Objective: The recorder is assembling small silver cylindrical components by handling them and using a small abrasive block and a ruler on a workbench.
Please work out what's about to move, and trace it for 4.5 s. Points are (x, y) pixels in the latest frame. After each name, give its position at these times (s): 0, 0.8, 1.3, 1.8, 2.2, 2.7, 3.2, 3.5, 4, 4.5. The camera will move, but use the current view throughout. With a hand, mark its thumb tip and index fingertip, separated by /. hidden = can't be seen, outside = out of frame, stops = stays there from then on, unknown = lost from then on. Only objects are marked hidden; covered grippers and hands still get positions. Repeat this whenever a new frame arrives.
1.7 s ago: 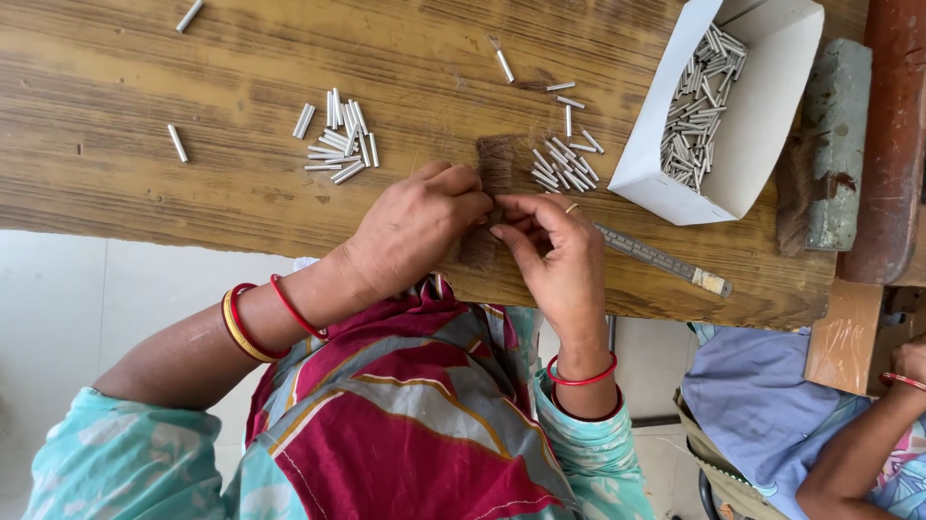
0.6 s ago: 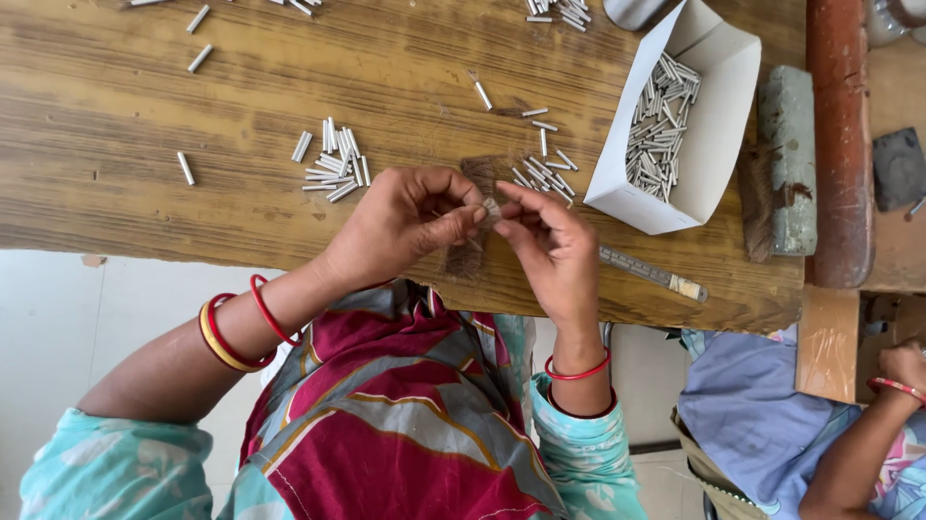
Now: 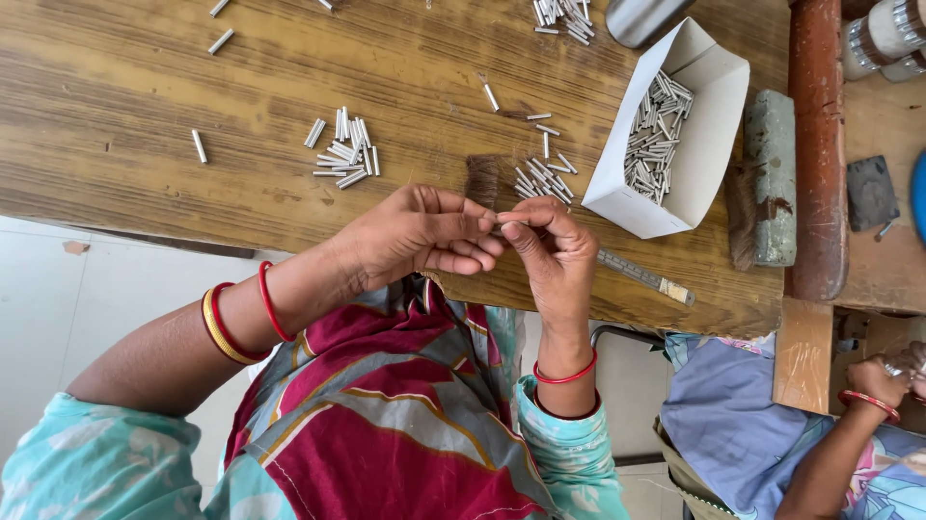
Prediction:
small silver tube: (200, 146) (200, 146) hidden hidden hidden (498, 215) (494, 217) (494, 214) (494, 210) hidden
thin silver rod with brown hair: (501, 225) (504, 230) (505, 211) (527, 220) (529, 220) (522, 213) (510, 215) (513, 221) (507, 208) (485, 227)
left hand: (479, 219)/(494, 228) (474, 223)/(485, 235) (237, 141)/(218, 129) (482, 222)/(502, 220) (498, 226)/(507, 228) (480, 228)/(504, 158) (468, 239)/(506, 172) (468, 245)/(512, 178) (468, 237)/(507, 169) (473, 223)/(498, 187)
right hand: (502, 228)/(505, 221) (487, 235)/(491, 219) (510, 210)/(511, 205) (530, 222)/(531, 217) (522, 216)/(525, 215) (516, 211)/(512, 212) (504, 219)/(505, 212) (498, 225)/(503, 218) (507, 214)/(510, 194) (496, 232)/(505, 211)

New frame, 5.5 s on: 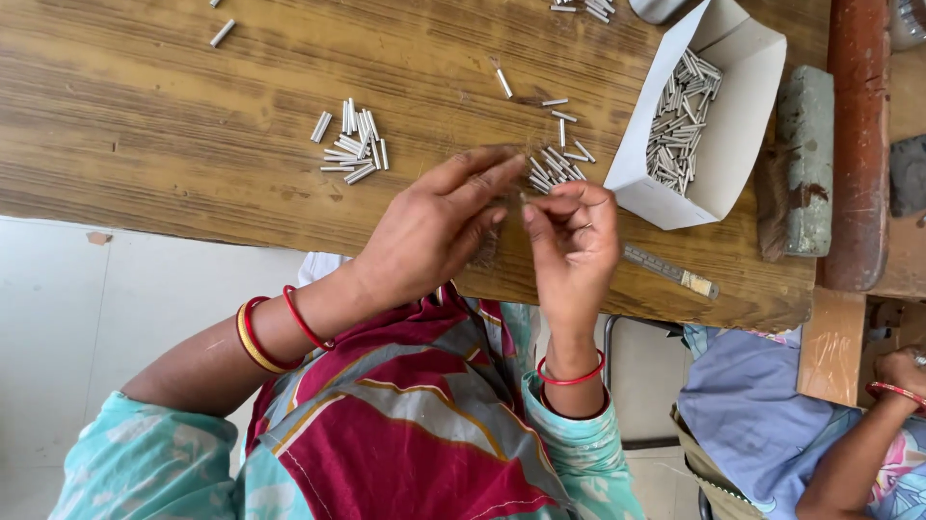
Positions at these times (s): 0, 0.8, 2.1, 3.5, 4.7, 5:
thin silver rod with brown hair: hidden hidden (506, 193) (513, 215) (545, 209) (545, 208)
left hand: (497, 218)/(515, 184) (483, 203)/(492, 182) (486, 195)/(483, 197) (482, 211)/(493, 222) (499, 209)/(516, 214) (506, 217)/(520, 215)
right hand: (529, 209)/(557, 190) (512, 206)/(517, 177) (514, 207)/(516, 169) (497, 220)/(504, 207) (530, 210)/(535, 204) (530, 204)/(531, 202)

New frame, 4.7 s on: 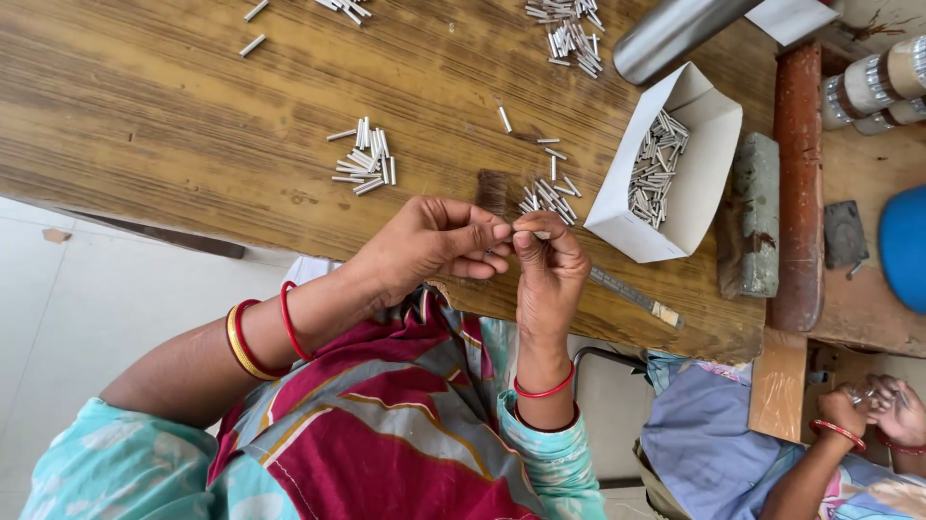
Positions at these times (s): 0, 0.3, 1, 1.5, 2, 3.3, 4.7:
thin silver rod with brown hair: (532, 234) (533, 233) (525, 228) (514, 236) (510, 226) (511, 239) hidden
left hand: (492, 231)/(506, 237) (498, 238)/(510, 238) (485, 245)/(515, 188) (468, 257)/(518, 194) (491, 241)/(511, 177) (497, 241)/(504, 232) (478, 221)/(490, 207)
right hand: (519, 234)/(523, 229) (519, 228)/(520, 227) (515, 230)/(515, 224) (500, 241)/(503, 231) (499, 235)/(497, 220) (508, 250)/(526, 236) (500, 226)/(505, 196)

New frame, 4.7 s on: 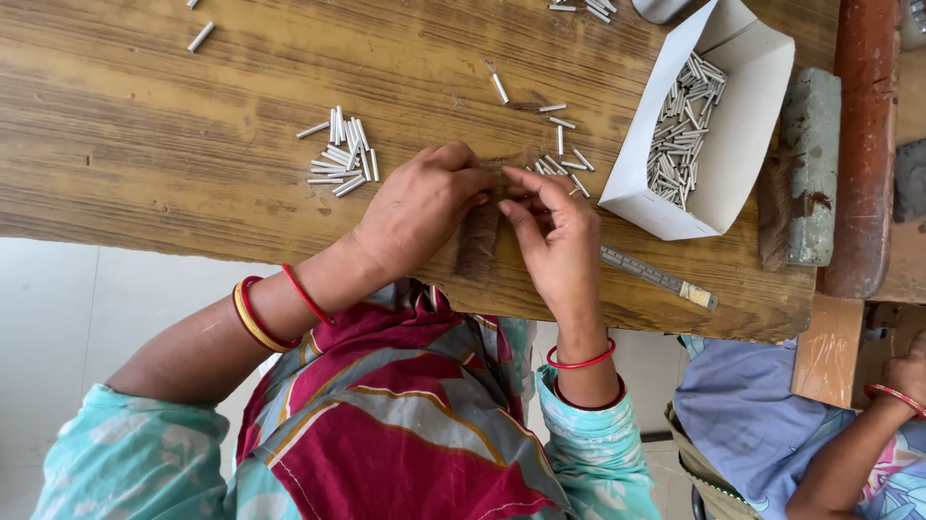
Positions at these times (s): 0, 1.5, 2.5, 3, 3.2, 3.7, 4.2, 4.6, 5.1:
left hand: (479, 201)/(493, 183) (482, 185)/(480, 175) (481, 212)/(482, 200) (471, 221)/(490, 176) (384, 141)/(401, 86) outside (290, 32)/outside (417, 114)/(437, 93) (418, 208)/(438, 167)
right hand: (505, 204)/(509, 170) (511, 195)/(515, 163) (525, 191)/(532, 175) (551, 180)/(556, 173) (516, 192)/(514, 173) (507, 192)/(508, 178) (501, 181)/(503, 165) (581, 166)/(560, 117) (527, 194)/(489, 135)

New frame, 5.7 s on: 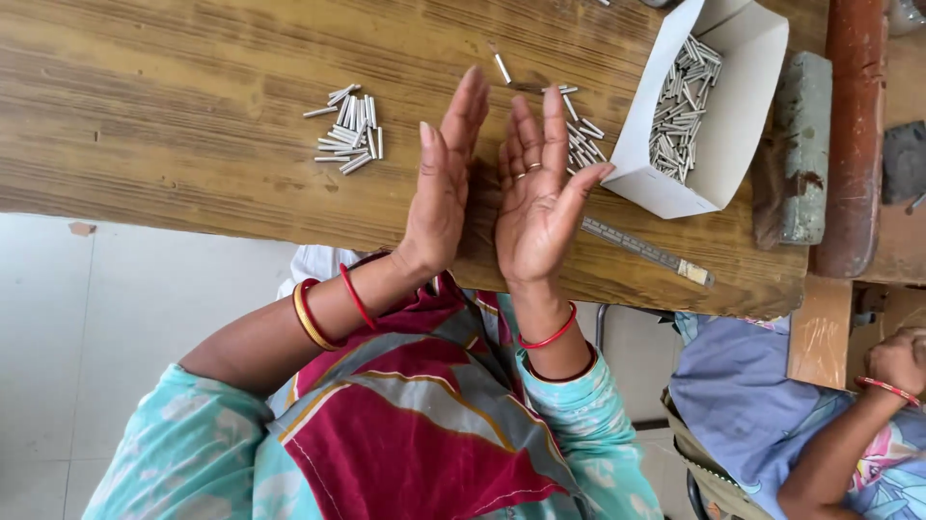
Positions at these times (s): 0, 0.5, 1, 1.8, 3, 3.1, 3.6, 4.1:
thin silver rod with brown hair: hidden hidden hidden hidden (503, 185) (509, 195) (512, 192) (523, 188)
left hand: (423, 130)/(473, 74) (423, 158)/(482, 94) (405, 162)/(422, 90) (477, 204)/(491, 185) (482, 199)/(484, 201) (491, 201)/(495, 208) (485, 186)/(502, 195) (485, 185)/(497, 192)
right hand: (609, 171)/(550, 98) (627, 195)/(572, 101) (610, 176)/(562, 96) (531, 187)/(530, 152) (497, 206)/(500, 166) (499, 211)/(503, 171) (511, 196)/(513, 188) (537, 200)/(544, 175)

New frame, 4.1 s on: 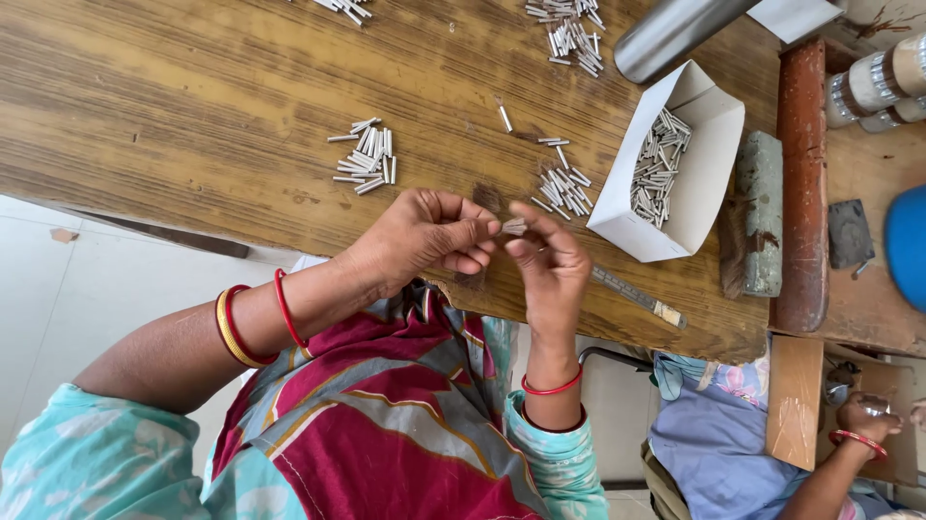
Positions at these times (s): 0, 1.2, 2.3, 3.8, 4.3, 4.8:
small silver tube: (343, 137) (480, 224) hidden (497, 227) hidden hidden
thin silver rod with brown hair: (514, 227) (529, 229) (533, 230) (514, 229) (506, 217) (489, 216)
left hand: (481, 222)/(490, 230) (474, 224)/(492, 216) (484, 238)/(501, 217) (462, 256)/(512, 178) (478, 234)/(495, 172) (477, 207)/(484, 205)
right hand: (525, 237)/(532, 217) (519, 233)/(520, 227) (518, 226)/(520, 225) (502, 238)/(511, 211) (508, 229)/(506, 219) (493, 233)/(496, 225)

